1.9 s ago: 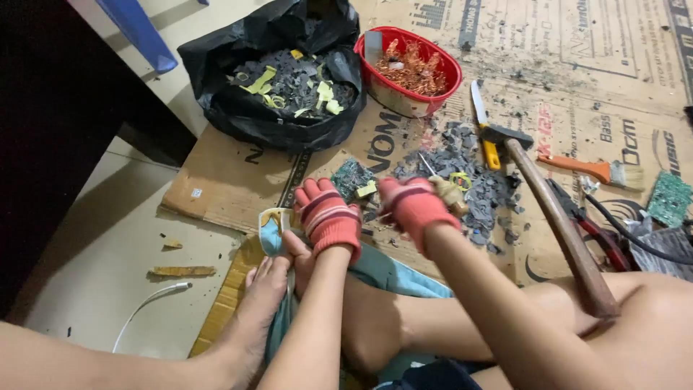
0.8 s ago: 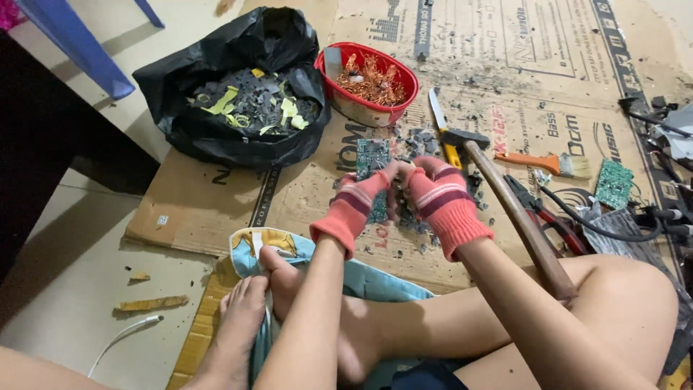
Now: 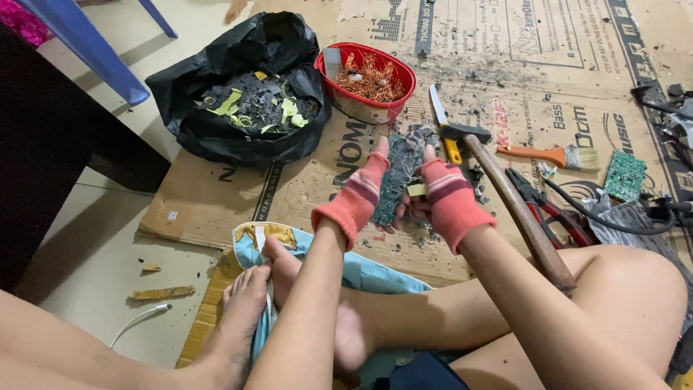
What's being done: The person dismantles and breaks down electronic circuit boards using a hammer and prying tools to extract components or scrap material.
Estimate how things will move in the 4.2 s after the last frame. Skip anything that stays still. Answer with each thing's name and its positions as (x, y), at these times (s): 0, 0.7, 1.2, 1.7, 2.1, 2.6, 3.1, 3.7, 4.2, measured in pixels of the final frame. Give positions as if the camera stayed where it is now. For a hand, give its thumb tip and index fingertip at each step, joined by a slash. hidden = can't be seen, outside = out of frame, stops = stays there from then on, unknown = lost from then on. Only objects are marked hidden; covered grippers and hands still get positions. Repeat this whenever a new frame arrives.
green circuit board with gray coating: (396, 177) (394, 156) (402, 159) (417, 143) (375, 191) (364, 165) (397, 175) (378, 200) (366, 220)
small yellow-taped component: (416, 190) (417, 164) (426, 164) (441, 169) (454, 173) (468, 178) hidden hidden hidden
left hand: (374, 136)/(387, 172) (395, 117)/(408, 171) (398, 120)/(414, 171) (421, 146)/(413, 171) (390, 165)/(383, 194) (345, 126)/(379, 168) (369, 131)/(415, 183) (358, 161)/(395, 207) (296, 226)/(303, 229)
right hand: (423, 142)/(424, 169) (429, 118)/(422, 142) (439, 137)/(431, 129) (449, 140)/(442, 132) (557, 177)/(545, 159) (478, 154)/(473, 164) (434, 158)/(432, 160) (439, 180)/(438, 182) (449, 154)/(452, 150)

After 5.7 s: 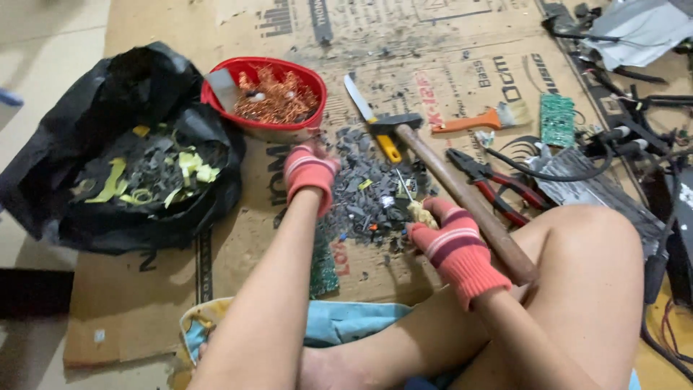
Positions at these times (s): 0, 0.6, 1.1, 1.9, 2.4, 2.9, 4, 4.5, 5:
green circuit board with gray coating: (323, 260) (323, 260) (323, 260) (323, 260) (323, 260) (323, 260) (317, 243) (317, 235) (316, 230)
screwdriver with tape-wrapped handle: (419, 212) (395, 226) (395, 226) (395, 226) (395, 226) (395, 226) (376, 257) (339, 266) (332, 256)
left hand: (342, 162)/(322, 150) (270, 74)/(265, 61) (285, 107)/(285, 96) (265, 115)/(269, 107) (277, 121)/(281, 115) (284, 199)/(278, 173) (337, 280)/(286, 225) (341, 260)/(284, 211) (325, 254)/(288, 212)
right hand: (410, 231)/(417, 212) (389, 128)/(373, 107) (326, 134)/(334, 136) (289, 109)/(292, 122) (290, 85)/(284, 77) (416, 234)/(420, 225) (370, 272)/(376, 245) (344, 281)/(341, 262) (338, 264)/(336, 256)

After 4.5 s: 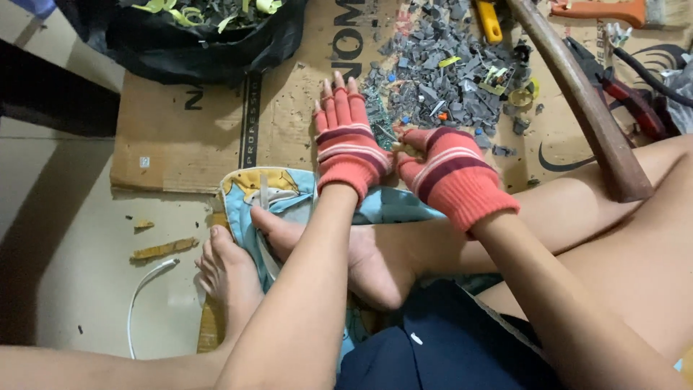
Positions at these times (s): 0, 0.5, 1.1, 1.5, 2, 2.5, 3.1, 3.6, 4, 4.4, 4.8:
screwdriver with tape-wrapped handle: (403, 146) (395, 137) (390, 130) (399, 129) (400, 142) (397, 132) (406, 130) (405, 121) (399, 137) (395, 140) (391, 130)
left hand: (399, 149)/(349, 78) (382, 140)/(352, 83) (383, 139)/(351, 85) (392, 144)/(349, 86) (389, 145)/(352, 86) (388, 141)/(353, 88) (405, 147)/(352, 83) (406, 148)/(353, 84) (398, 145)/(352, 83) (393, 145)/(351, 86) (396, 139)/(350, 85)
right hand: (406, 163)/(404, 146) (402, 145)/(396, 141) (388, 138)/(388, 135) (406, 131)/(406, 133) (394, 147)/(393, 147) (388, 141)/(387, 134) (420, 131)/(410, 131) (417, 126)/(405, 121) (404, 141)/(389, 145) (392, 140)/(393, 139) (402, 134)/(390, 134)

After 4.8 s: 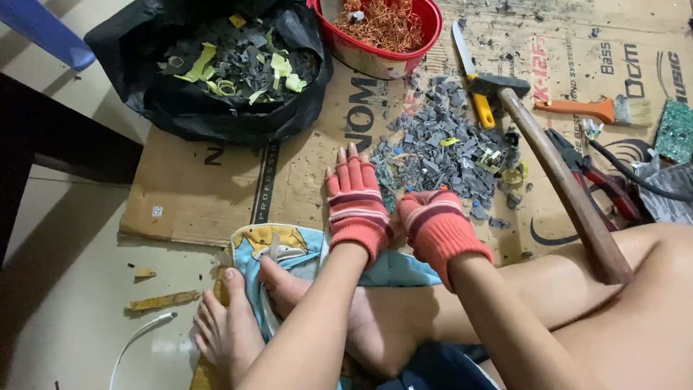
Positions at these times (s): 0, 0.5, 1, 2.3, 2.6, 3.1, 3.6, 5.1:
screwdriver with tape-wrapped handle: (401, 200) (400, 194) (400, 187) (410, 202) hidden hidden hidden (481, 228)
left hand: (402, 206)/(362, 154) (394, 203)/(361, 154) (395, 205)/(362, 154) (399, 222)/(365, 153) (397, 224)/(363, 153) (401, 226)/(364, 156) (385, 199)/(360, 158) (445, 136)/(443, 108)
right hand: (412, 205)/(398, 203) (412, 188)/(400, 197) (408, 194)/(399, 201) (407, 236)/(417, 204) (401, 225)/(409, 203) (397, 213)/(411, 204) (365, 232)/(371, 232) (490, 232)/(482, 222)

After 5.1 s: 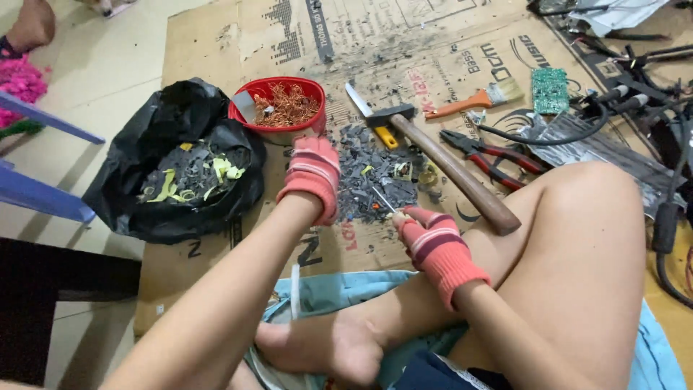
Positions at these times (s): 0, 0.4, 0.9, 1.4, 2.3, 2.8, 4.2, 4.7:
green circuit board with gray coating: hidden (342, 179) (316, 224) (322, 221) (304, 216) (314, 217) stops
screwdriver with tape-wrapped handle: (398, 218) (402, 216) (365, 245) (341, 241) (333, 218) (328, 224) (336, 223) (326, 223)
left hand: (349, 156)/(341, 137) (356, 216)/(323, 157) (289, 213)/(279, 205) (304, 206)/(298, 200) (333, 224)/(268, 208) (333, 230)/(277, 215) stops
right hand: (401, 218)/(402, 213) (402, 217)/(402, 209) (366, 256)/(359, 241) (346, 259)/(346, 249) (337, 221)/(334, 206) (331, 240)/(334, 232) (339, 238)/(339, 228) (333, 233)/(332, 230)

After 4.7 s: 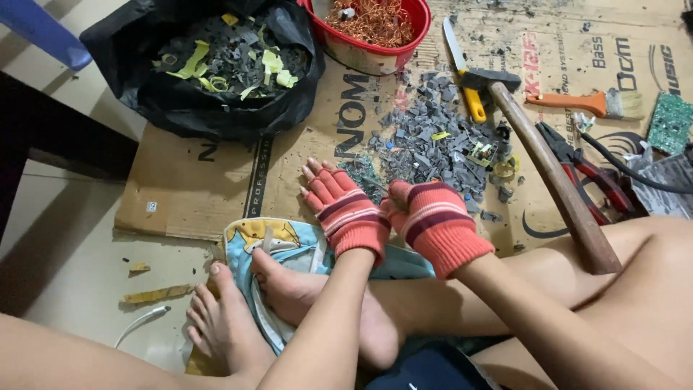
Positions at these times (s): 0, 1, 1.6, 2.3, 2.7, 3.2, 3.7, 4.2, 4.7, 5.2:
screwdriver with tape-wrapped handle: (388, 196) hidden hidden (422, 168) (404, 173) (389, 179) (371, 184) (384, 188) (387, 193) (376, 189)
left hand: (383, 200)/(325, 162) (381, 200)/(323, 163) (380, 181)/(325, 168) (397, 200)/(328, 166) (376, 192)/(328, 166) (373, 184)/(327, 165) (368, 184)/(323, 165) (390, 208)/(327, 168) (390, 207)/(328, 167) (371, 194)/(328, 168)
right hand: (396, 212)/(389, 206) (387, 208)/(387, 200) (376, 200)/(380, 197) (402, 182)/(402, 178) (392, 174)/(399, 173) (369, 172)/(376, 170) (361, 185)/(367, 180) (380, 195)/(382, 176) (393, 206)/(385, 193) (385, 202)/(370, 189)

